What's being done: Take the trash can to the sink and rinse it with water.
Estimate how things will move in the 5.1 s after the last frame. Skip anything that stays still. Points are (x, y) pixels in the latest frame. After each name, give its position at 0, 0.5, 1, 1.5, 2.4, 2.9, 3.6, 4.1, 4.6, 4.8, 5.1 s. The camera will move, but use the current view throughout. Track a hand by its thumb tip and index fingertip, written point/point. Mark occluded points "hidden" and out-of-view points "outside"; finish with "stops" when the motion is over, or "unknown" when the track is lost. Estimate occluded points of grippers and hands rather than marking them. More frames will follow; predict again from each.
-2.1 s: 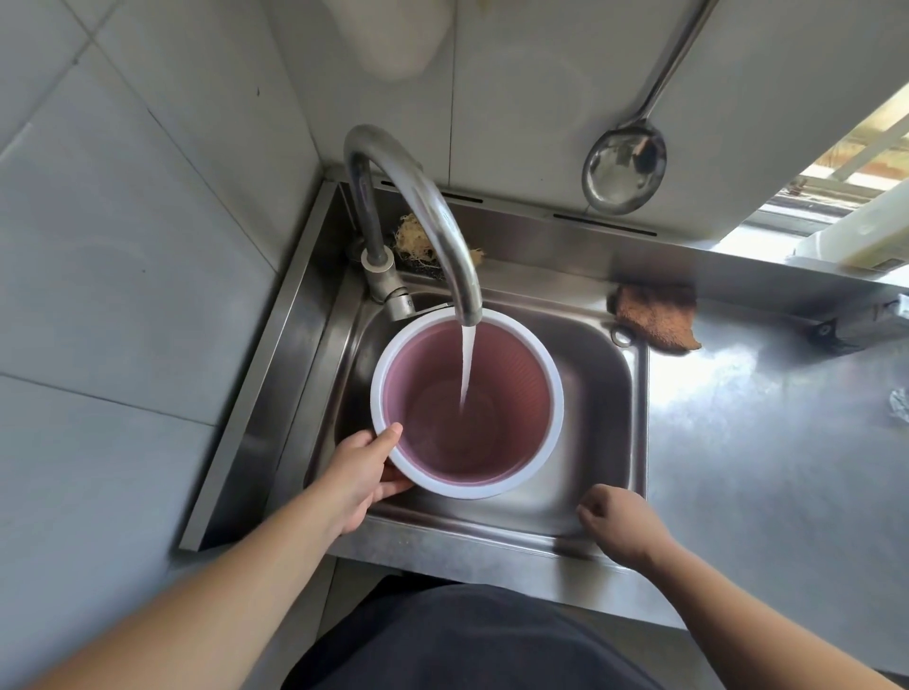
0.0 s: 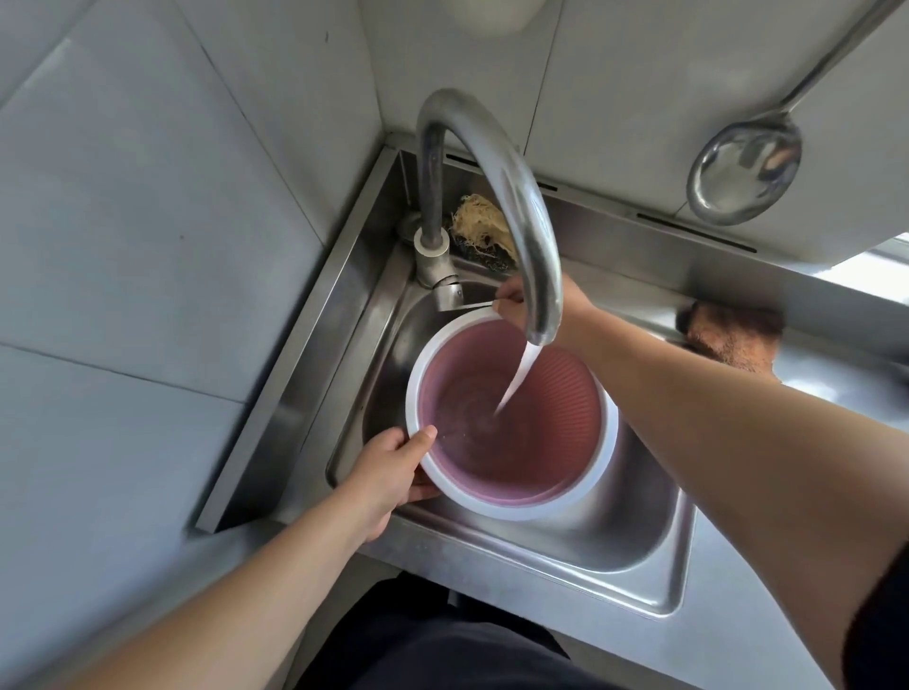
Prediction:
pink trash can with white rim: (511, 413) (512, 412) (511, 412) (514, 417) (575, 441) (557, 429) (588, 433) (595, 436) (593, 439) (593, 411) (591, 437)
left hand: (429, 429)/(437, 441) (430, 430)/(438, 440) (430, 431)/(435, 444) (410, 359)/(420, 376) (462, 358)/(472, 389) (441, 356)/(455, 392) (469, 357)/(487, 384) (473, 368)/(490, 397) (470, 369)/(489, 405) (471, 337)/(478, 367) (465, 365)/(489, 398)

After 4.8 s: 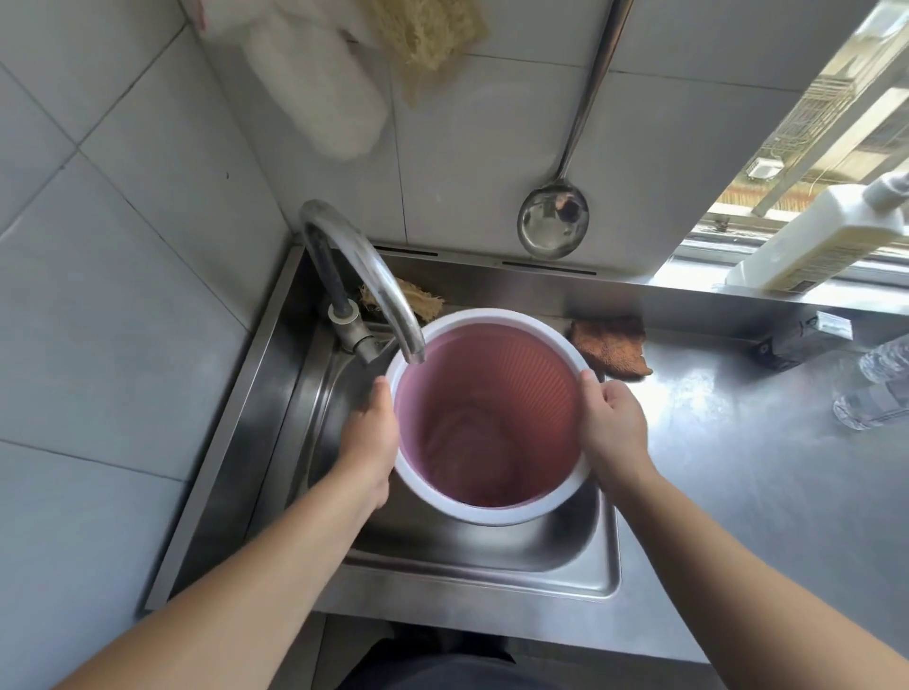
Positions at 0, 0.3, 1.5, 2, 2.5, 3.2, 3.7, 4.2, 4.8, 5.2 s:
pink trash can with white rim: (489, 417) (492, 438) (530, 458) (517, 471) (513, 486) (526, 502) (535, 501) (547, 503) (476, 423) (460, 437)
left hand: (379, 378)/(396, 405) (378, 401)/(407, 427) (417, 469)/(453, 474) (425, 507)/(444, 505) (427, 529)/(434, 531) (450, 545)/(443, 543) (467, 545)/(456, 550) (468, 554)/(456, 551) (377, 429)/(410, 434) (357, 408)/(383, 431)
right hand: (587, 371)/(596, 413) (585, 382)/(594, 425) (535, 338)/(546, 365) (506, 365)/(497, 377) (486, 373)/(482, 395) (476, 373)/(485, 383) (473, 362)/(486, 369) (466, 359)/(485, 366) (530, 333)/(551, 355) (540, 429)/(556, 430)

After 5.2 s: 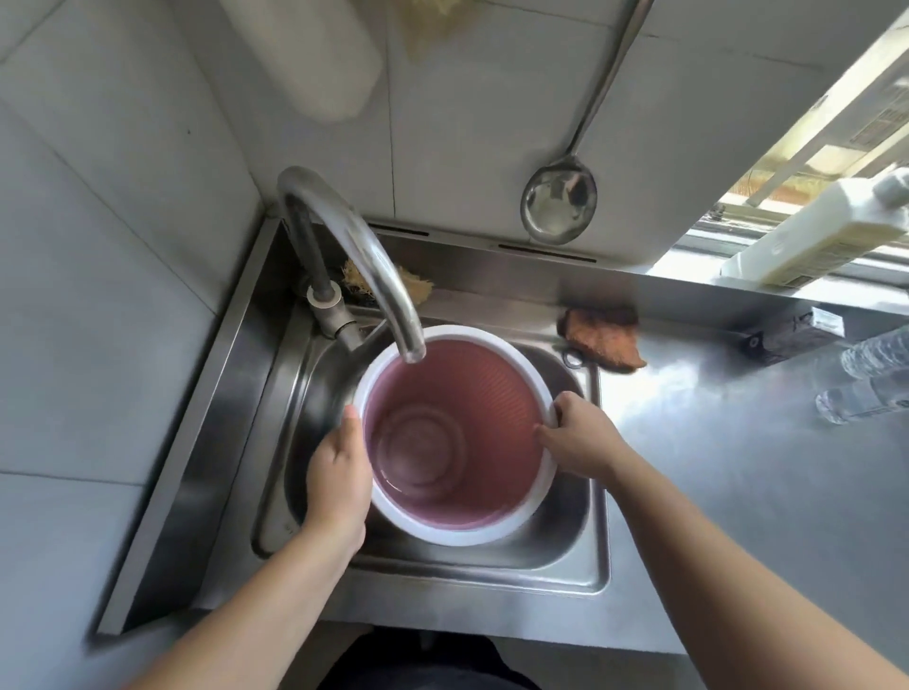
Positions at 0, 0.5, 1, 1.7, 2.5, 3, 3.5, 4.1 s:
pink trash can with white rim: (454, 435) (444, 434) (443, 436) (445, 437) (463, 419) (448, 416) (445, 436) (457, 443)
orange-brown cleaning cloth: (602, 339) (602, 339) (597, 328) (540, 315) (442, 352) (386, 386) (419, 491) (482, 404)
left hand: (343, 405)/(371, 428) (349, 404)/(372, 437) (344, 402)/(366, 427) (347, 398)/(363, 415) (352, 396)/(378, 424) (352, 383)/(380, 397) (365, 373)/(369, 421) (400, 373)/(386, 424)
right hand: (536, 426)/(554, 427) (572, 354)/(591, 355) (566, 346)/(599, 321) (535, 336)/(525, 324) (417, 334)/(420, 359) (357, 394)/(344, 409) (418, 503)/(445, 532) (485, 431)/(479, 408)

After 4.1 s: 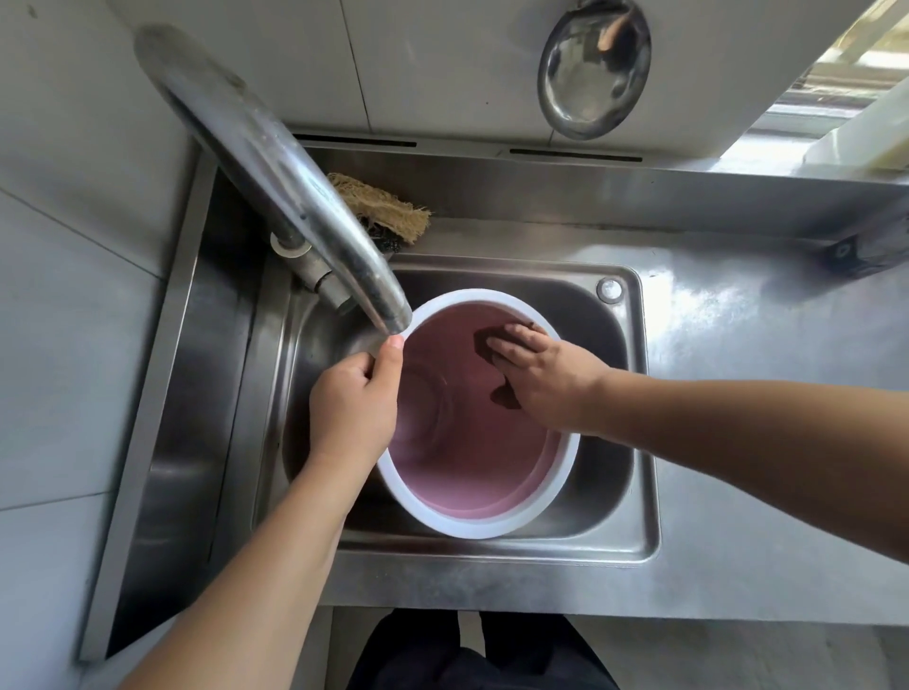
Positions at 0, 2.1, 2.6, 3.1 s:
pink trash can with white rim: (472, 415) (458, 418) (458, 447) (467, 438)
orange-brown cleaning cloth: (500, 359) (377, 388) (446, 454) (446, 401)
left hand: (392, 334)/(382, 398) (364, 353)/(366, 401) (362, 363)/(347, 422) (379, 357)/(363, 413)
right hand: (506, 390)/(498, 361) (358, 410)/(356, 397) (459, 507)/(453, 486) (445, 413)/(452, 396)

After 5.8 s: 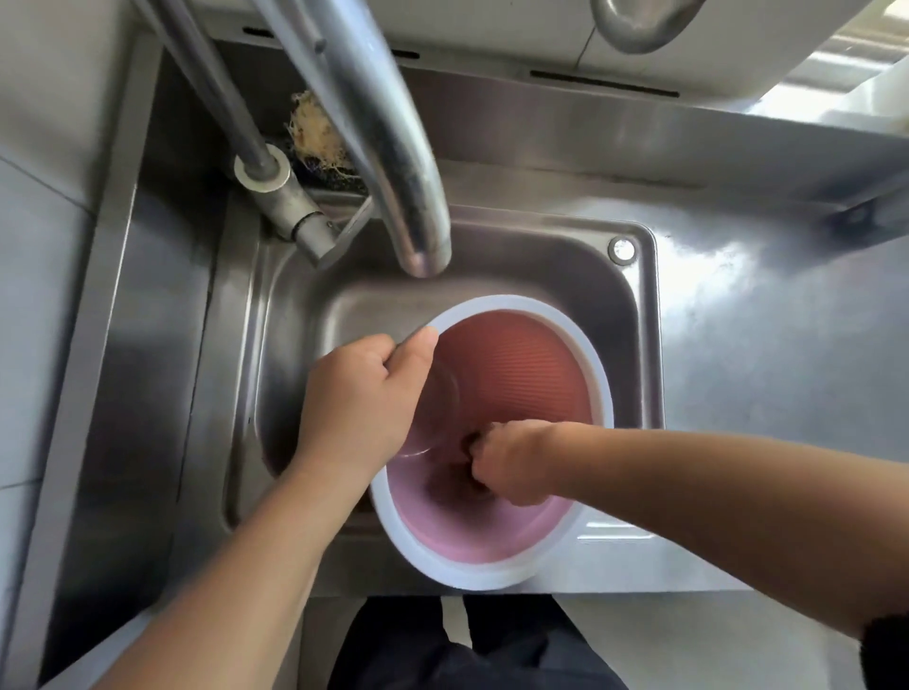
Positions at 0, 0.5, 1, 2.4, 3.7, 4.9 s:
pink trash can with white rim: (490, 441) (498, 445) (490, 439) (483, 438) (484, 442) (453, 445)
orange-brown cleaning cloth: (470, 458) (492, 404) (431, 434) (444, 411) (662, 189) (655, 221)
left hand: (424, 326)/(369, 388) (443, 326)/(381, 385) (409, 330)/(364, 397) (376, 342)/(339, 407) (379, 343)/(368, 405) (343, 396)/(322, 446)
right hand: (503, 476)/(488, 474) (504, 442)/(487, 418) (383, 464)/(390, 453) (444, 429)/(465, 397) (686, 212)/(682, 214) (638, 567)/(686, 589)

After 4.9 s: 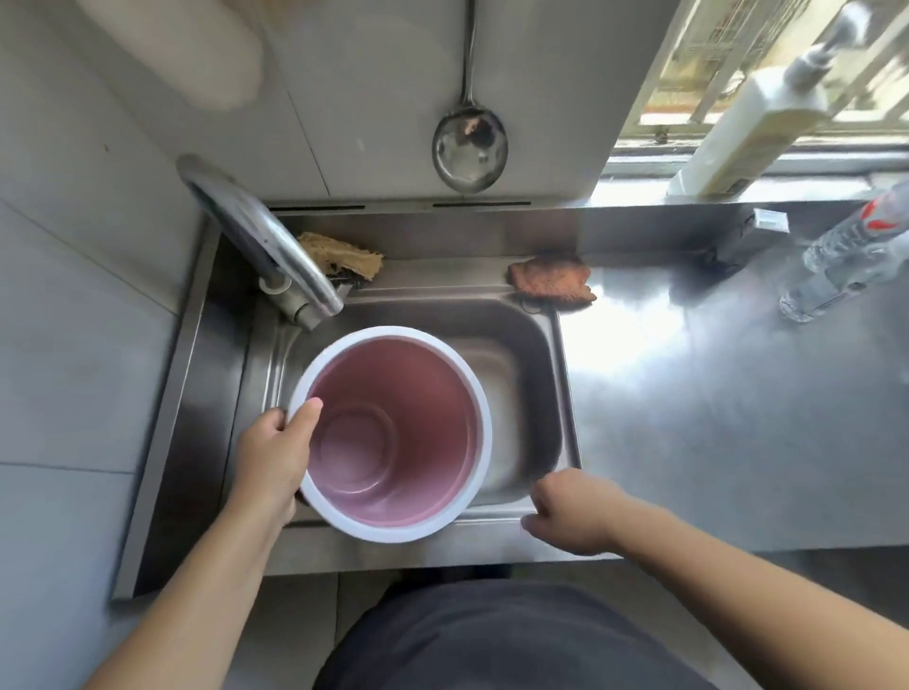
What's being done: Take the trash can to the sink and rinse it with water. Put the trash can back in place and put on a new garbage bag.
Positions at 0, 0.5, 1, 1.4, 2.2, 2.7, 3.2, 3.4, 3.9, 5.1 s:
pink trash can with white rim: (389, 434) (406, 441) (543, 504) outside outside outside outside outside outside outside
left hand: (313, 400)/(304, 437) (337, 401)/(320, 433) (469, 464)/(455, 445) outside (835, 689)/(799, 682) outside outside outside outside outside
right hand: (531, 517)/(563, 527) (536, 677)/(554, 686) outside outside outside outside outside outside outside outside

